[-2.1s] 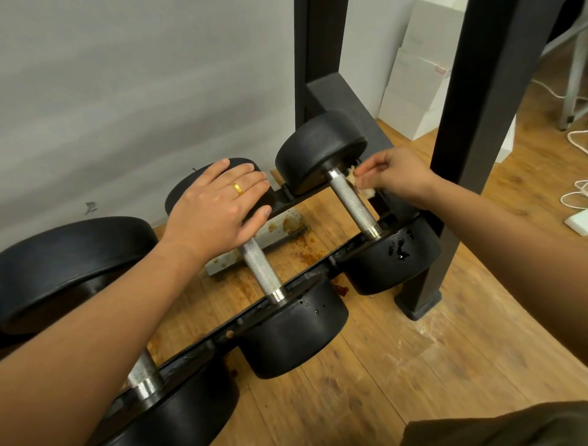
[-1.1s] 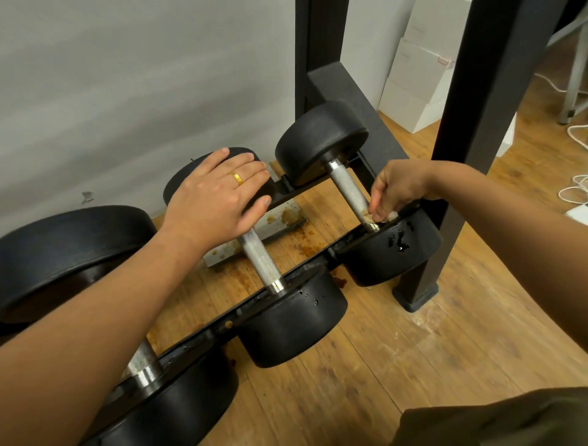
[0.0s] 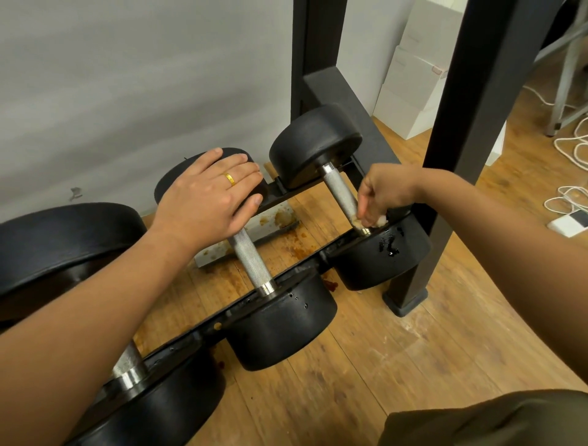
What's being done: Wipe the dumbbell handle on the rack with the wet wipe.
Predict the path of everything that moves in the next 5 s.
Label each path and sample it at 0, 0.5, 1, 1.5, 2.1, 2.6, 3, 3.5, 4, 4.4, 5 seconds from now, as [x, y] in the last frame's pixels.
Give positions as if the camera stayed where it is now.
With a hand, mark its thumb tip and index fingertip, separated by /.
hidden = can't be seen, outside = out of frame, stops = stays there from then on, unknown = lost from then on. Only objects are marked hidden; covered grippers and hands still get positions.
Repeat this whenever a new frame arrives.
crumpled stained wet wipe: [366, 223] [324, 173] [337, 186] [362, 227] [321, 181] [324, 193] [336, 215] [334, 210] [289, 220] [253, 218] [253, 225]
left hand: [256, 190]/[253, 167] [256, 191]/[253, 168] [258, 192]/[254, 167] [257, 190]/[253, 166] [257, 191]/[253, 167] [257, 193]/[253, 168] [258, 190]/[253, 166] [257, 196]/[252, 169] [184, 243]/[181, 199] [87, 251]/[99, 208] [92, 247]/[93, 207]
right hand: [364, 222]/[362, 216] [334, 174]/[326, 167] [344, 190]/[339, 187] [362, 219]/[353, 219] [367, 186]/[325, 190] [370, 187]/[332, 206] [377, 193]/[335, 216] [369, 205]/[337, 221] [297, 215]/[287, 210] [262, 208]/[254, 196] [249, 222]/[241, 215]

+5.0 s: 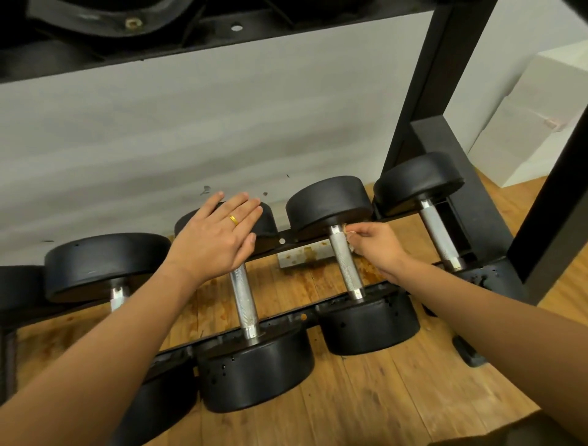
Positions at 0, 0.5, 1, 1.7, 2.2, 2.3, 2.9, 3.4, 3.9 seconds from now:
crumpled stained wet wipe: [352, 240] [350, 243] [350, 240] [353, 246] [359, 263] [360, 265] [360, 272] [352, 242] [360, 273]
right hand: [350, 237]/[343, 230] [352, 243]/[346, 233] [349, 241]/[345, 233] [350, 242]/[345, 239] [357, 258]/[349, 254] [358, 261]/[351, 256] [360, 267]/[353, 265] [355, 241]/[350, 239] [359, 263]/[355, 263]

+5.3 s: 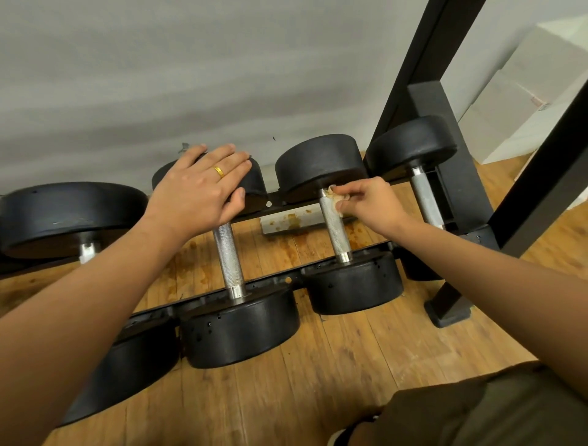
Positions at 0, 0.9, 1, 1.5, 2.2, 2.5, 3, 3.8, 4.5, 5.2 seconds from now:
crumpled stained wet wipe: [337, 199] [344, 232] [344, 233] [339, 199] [328, 212] [346, 252] [346, 255] [322, 198] [322, 232] [316, 205]
right hand: [337, 205]/[334, 189] [346, 234]/[345, 229] [346, 234]/[344, 228] [344, 203]/[342, 196] [332, 214]/[330, 208] [345, 245]/[344, 242] [350, 253]/[349, 251] [361, 227]/[321, 207] [365, 238]/[328, 241] [362, 211]/[318, 209]

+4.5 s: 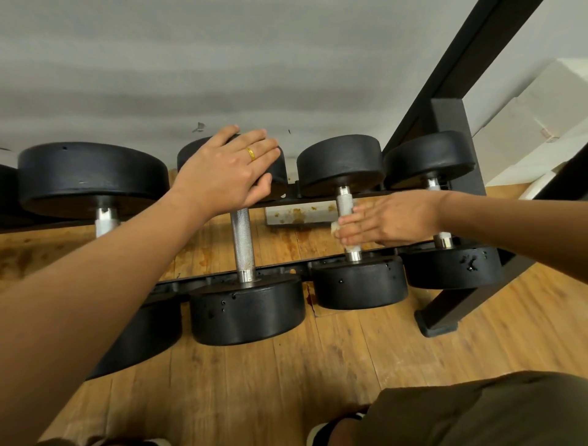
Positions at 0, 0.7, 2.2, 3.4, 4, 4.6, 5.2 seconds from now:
crumpled stained wet wipe: [335, 229] [332, 202] [331, 202] [252, 207] [250, 208] [255, 212] [256, 211]
left hand: [267, 167]/[269, 143] [267, 167]/[269, 141] [266, 171]/[267, 145] [80, 225]/[99, 177] [112, 227]/[119, 169] stops
right hand: [376, 240]/[341, 238] [376, 213]/[335, 206] [366, 221]/[330, 209] [255, 206]/[253, 201] [252, 209]/[248, 201] [253, 222]/[246, 206] [259, 211]/[255, 205]

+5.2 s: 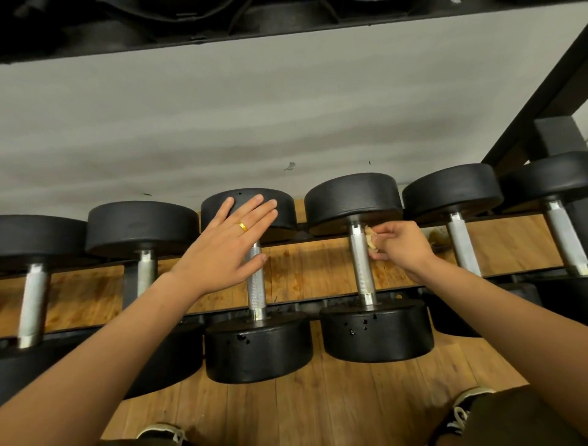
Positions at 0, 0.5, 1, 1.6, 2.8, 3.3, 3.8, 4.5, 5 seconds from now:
crumpled stained wet wipe: [370, 238] [369, 240] [370, 242] [373, 255] [376, 248] [375, 267] [384, 293] [371, 259] [379, 290]
right hand: [373, 239]/[368, 233] [369, 239]/[367, 233] [368, 237]/[363, 233] [372, 251]/[367, 244] [377, 252]/[372, 246] [374, 265]/[367, 257] [382, 287]/[376, 283] [367, 257]/[367, 251] [374, 289]/[374, 284]

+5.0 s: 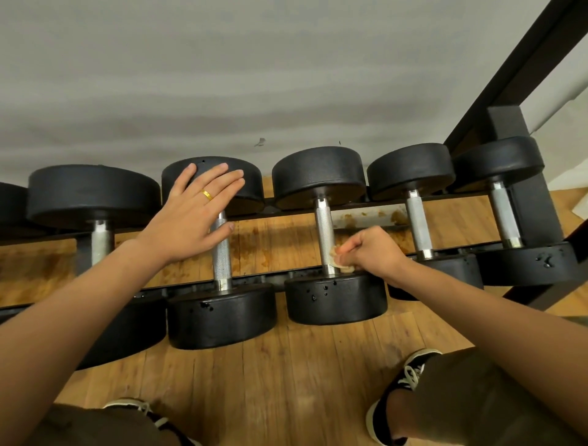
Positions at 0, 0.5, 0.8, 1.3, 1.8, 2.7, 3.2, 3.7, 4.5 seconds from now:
crumpled stained wet wipe: [341, 260] [342, 262] [330, 204] [324, 229] [326, 248] [321, 207] [317, 228] [328, 267] [313, 214]
right hand: [336, 260]/[337, 255] [336, 260]/[337, 256] [334, 204]/[333, 195] [329, 227]/[326, 222] [330, 247]/[328, 245] [326, 204]/[326, 198] [321, 228]/[321, 229] [331, 266]/[328, 262] [353, 222]/[317, 215]

